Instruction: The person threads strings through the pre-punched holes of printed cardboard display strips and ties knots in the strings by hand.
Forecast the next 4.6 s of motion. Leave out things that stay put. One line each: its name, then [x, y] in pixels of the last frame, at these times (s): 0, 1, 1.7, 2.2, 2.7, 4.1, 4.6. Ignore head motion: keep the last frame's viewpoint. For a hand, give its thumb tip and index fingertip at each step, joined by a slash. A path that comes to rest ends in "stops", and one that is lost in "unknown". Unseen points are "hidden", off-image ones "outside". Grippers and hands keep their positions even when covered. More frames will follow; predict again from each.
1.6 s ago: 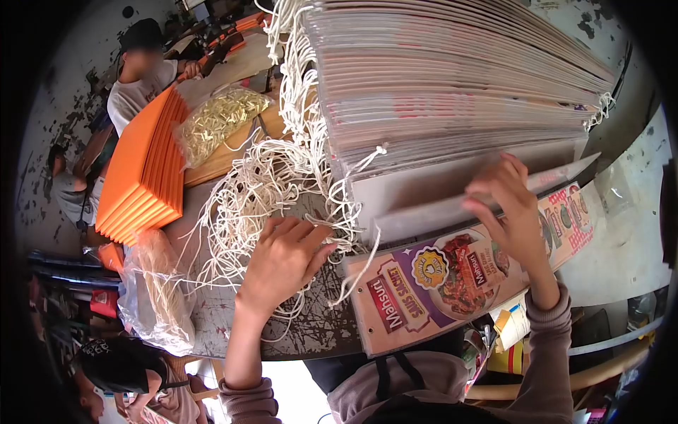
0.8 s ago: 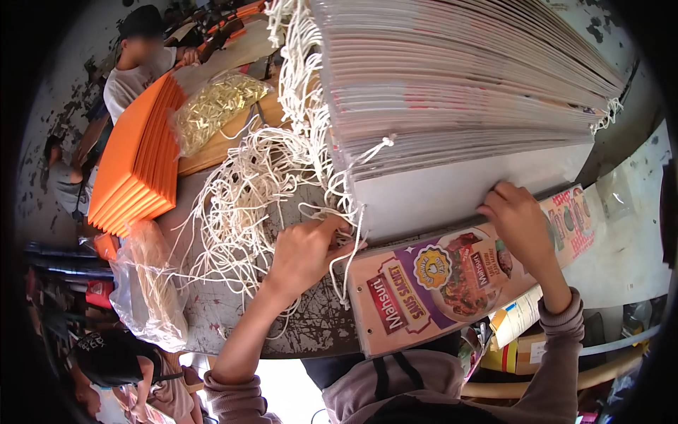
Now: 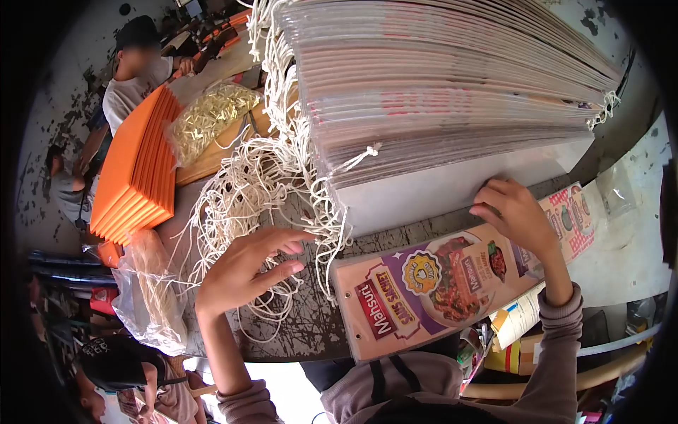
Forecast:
white string: hidden [298, 315] [361, 371] [411, 341] [458, 309] [361, 341] [361, 340]
left hand: [308, 270]/[314, 244] [296, 327]/[289, 326] [353, 364]/[351, 368] [310, 334]/[313, 332] [341, 356]/[340, 344] [359, 354]/[358, 333] [358, 351]/[359, 332]
right hand: [478, 213]/[484, 204] [440, 341]/[451, 322] [405, 394]/[413, 384] [608, 299]/[592, 313] [469, 320]/[478, 305] [372, 344]/[376, 338] [369, 341]/[372, 336]

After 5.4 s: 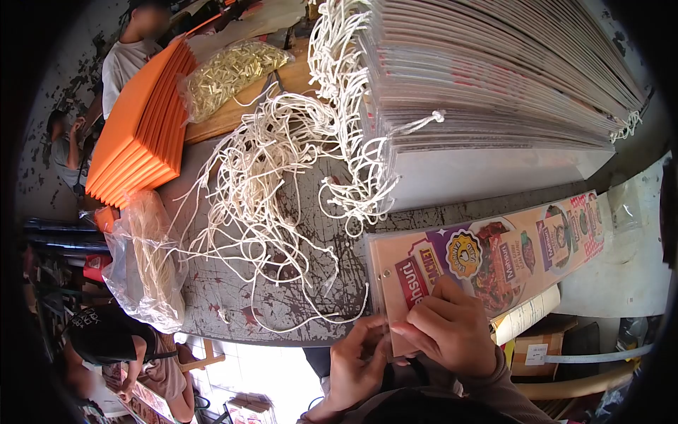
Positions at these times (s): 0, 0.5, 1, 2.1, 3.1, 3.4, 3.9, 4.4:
white string: [394, 328] [396, 327] [342, 330] [439, 349] [410, 337] [410, 336] [405, 334] [410, 337]
left hand: [387, 338]/[388, 318] [385, 339]/[383, 327] [227, 341]/[231, 337] [371, 284]/[370, 267] [376, 287]/[378, 266] [377, 285]/[377, 265] [373, 286]/[374, 266] [376, 285]/[377, 272]
right hand: [393, 331]/[415, 323] [391, 345]/[408, 326] [420, 350]/[427, 338] [476, 294]/[481, 264] [406, 294]/[403, 271] [406, 291]/[397, 274] [388, 286]/[391, 280] [397, 290]/[399, 277]

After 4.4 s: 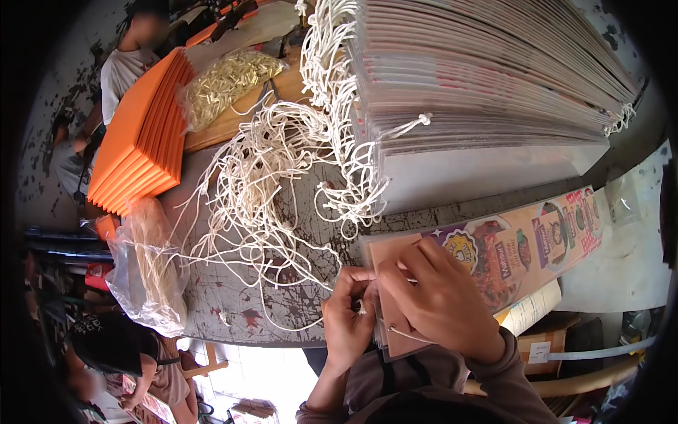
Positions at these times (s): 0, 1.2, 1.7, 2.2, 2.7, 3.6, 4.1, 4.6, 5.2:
printed cardboard display strip: [494, 260] [495, 260] [494, 262] [496, 265] [497, 262] [499, 259] [508, 262] [507, 259] [502, 259]
white string: [406, 335] [406, 332] [405, 334] [394, 326] [346, 290] [347, 317] [405, 295] [406, 298] [402, 284]
left hand: [371, 285]/[372, 272] [365, 284]/[361, 264] [373, 286]/[370, 280] [358, 290]/[353, 291] [308, 312]/[256, 297] [301, 345]/[305, 356] [414, 376]/[372, 374] [381, 348]/[405, 328] [296, 383]/[415, 315]
right hand: [391, 289]/[392, 275] [402, 294]/[391, 271] [392, 294]/[390, 277] [386, 286]/[395, 274] [400, 277]/[401, 267] [398, 274]/[403, 265] [393, 366]/[380, 363] [398, 353]/[405, 341] [393, 357]/[387, 344]

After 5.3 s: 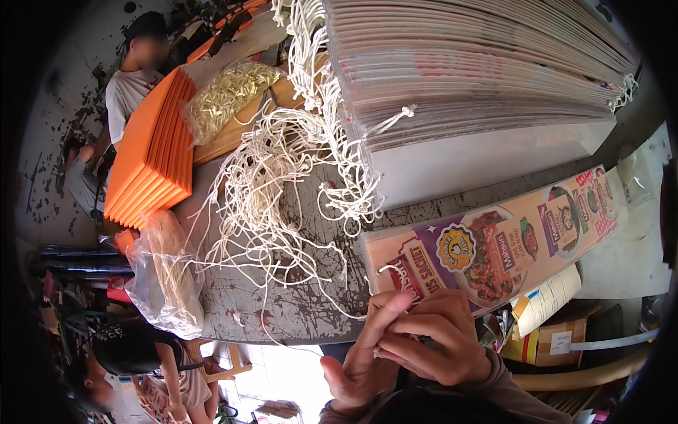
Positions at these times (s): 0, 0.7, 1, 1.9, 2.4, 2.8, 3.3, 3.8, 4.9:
printed cardboard display strip: [498, 248] [500, 248] [497, 247] [493, 243] [495, 242] [496, 242] [495, 245] [497, 246] [517, 184]
white string: [396, 278] [368, 300] [363, 327] [355, 321] [375, 309] [361, 309] [356, 320] [357, 327] [323, 247]
left hand: [290, 374]/[404, 301] [334, 348]/[365, 336] [356, 337]/[358, 329] [353, 323]/[325, 308] [380, 317]/[373, 312] [347, 311]/[335, 311] [382, 326]/[360, 310] [348, 345]/[326, 344] [267, 257]/[259, 256]
right hand: [394, 351]/[386, 338] [366, 381]/[354, 383] [369, 335]/[367, 328] [368, 331]/[361, 314] [382, 319]/[382, 305] [381, 315]/[371, 297] [377, 317]/[372, 302] [382, 315]/[385, 305] [562, 176]/[568, 165]

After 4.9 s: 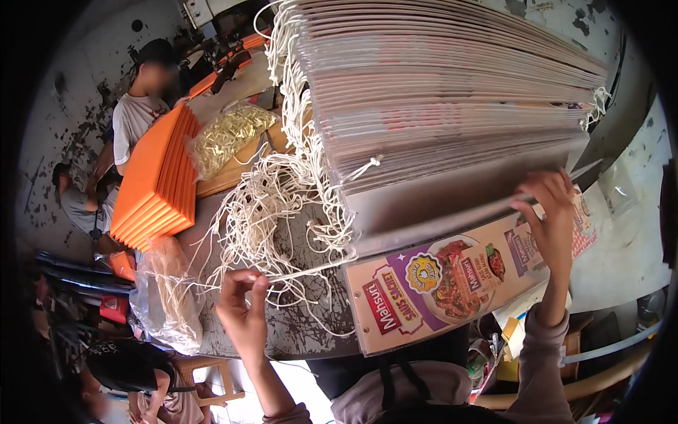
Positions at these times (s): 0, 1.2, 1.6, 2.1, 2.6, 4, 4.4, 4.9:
printed cardboard display strip: [477, 213] [464, 198] stops
white string: [309, 270] [354, 265] [354, 265] [354, 265] [354, 265] hidden hidden hidden
white string: hidden [309, 317] [336, 330] [436, 356] [451, 318] [376, 317] [377, 317] [369, 336]
left hand: [263, 279]/[257, 278] [295, 336]/[287, 334] [379, 360]/[371, 356] [402, 374]/[395, 364] [348, 347]/[349, 337] [367, 332]/[367, 317] [368, 333]/[368, 318] [370, 346]/[364, 339]
right hand: [520, 201]/[525, 190] [501, 209]/[508, 173] [439, 338]/[434, 301] [554, 276]/[548, 281] [460, 305]/[464, 295] [382, 332]/[369, 315] [376, 332]/[372, 316] [370, 346]/[372, 335]

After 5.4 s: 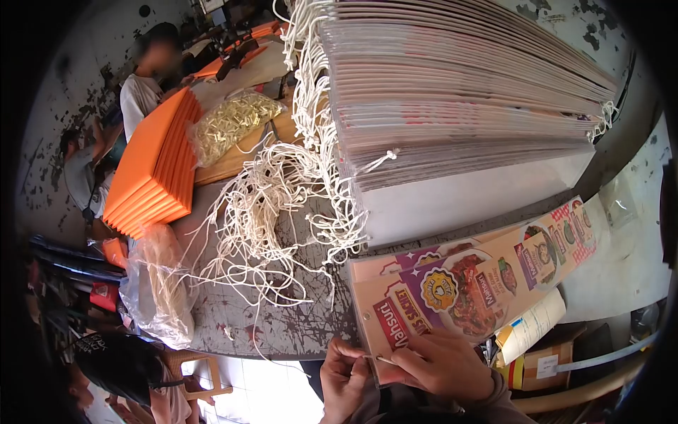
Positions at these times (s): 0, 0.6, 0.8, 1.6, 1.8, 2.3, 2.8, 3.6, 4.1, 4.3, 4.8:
printed cardboard display strip: [480, 287] [497, 288] [487, 297] [469, 296] [469, 293] [466, 294] [464, 292] stops
white string: [383, 359] [369, 367] [371, 378] [443, 338] [441, 332] [387, 370] [382, 367] [382, 377] [384, 381] [383, 373] [379, 379]
left hand: [357, 358]/[353, 355] [301, 371]/[296, 370] [279, 365]/[294, 363] [361, 344]/[353, 326] [359, 341]/[350, 322] [339, 338]/[349, 322] [351, 338]/[351, 318] [350, 333]/[352, 327] [353, 334]/[350, 328] [343, 333]/[348, 321] [348, 339]/[345, 333]
right hand: [387, 379]/[401, 358] [423, 375]/[432, 350] [405, 385]/[412, 366] [557, 262]/[550, 289] [565, 241]/[557, 264] [392, 339]/[375, 311] [385, 341]/[373, 314] [370, 334]/[367, 320] [370, 345]/[358, 329] [368, 340]/[358, 324] [353, 352]/[356, 330]

